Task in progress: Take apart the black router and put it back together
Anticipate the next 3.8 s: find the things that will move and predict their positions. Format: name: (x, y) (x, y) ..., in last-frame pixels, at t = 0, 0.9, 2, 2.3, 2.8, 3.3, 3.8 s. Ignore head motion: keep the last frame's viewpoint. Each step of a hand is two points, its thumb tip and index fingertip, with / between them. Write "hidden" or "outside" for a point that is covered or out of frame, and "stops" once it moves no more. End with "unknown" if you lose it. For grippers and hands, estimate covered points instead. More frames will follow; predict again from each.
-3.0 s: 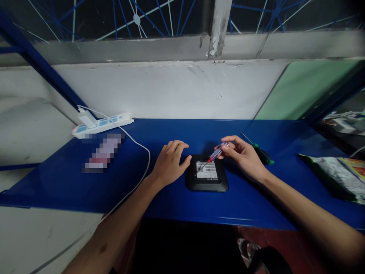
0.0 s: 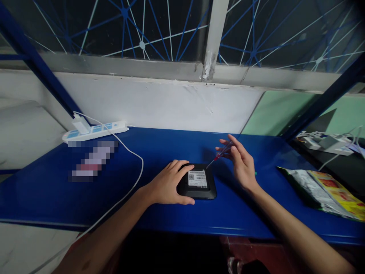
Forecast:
red and clear-handled screwdriver: (220, 154) (221, 155) (221, 155) (221, 156) (221, 159) (220, 162) (220, 162)
left hand: (192, 206)/(195, 167) (193, 206)/(196, 167) (193, 206)/(195, 167) (193, 205)/(195, 167) (195, 199)/(192, 163) (195, 194)/(191, 161) (195, 195)/(191, 160)
right hand: (232, 147)/(228, 135) (225, 150)/(227, 139) (228, 151)/(226, 139) (227, 150)/(228, 138) (226, 152)/(231, 138) (223, 155)/(225, 143) (228, 153)/(227, 143)

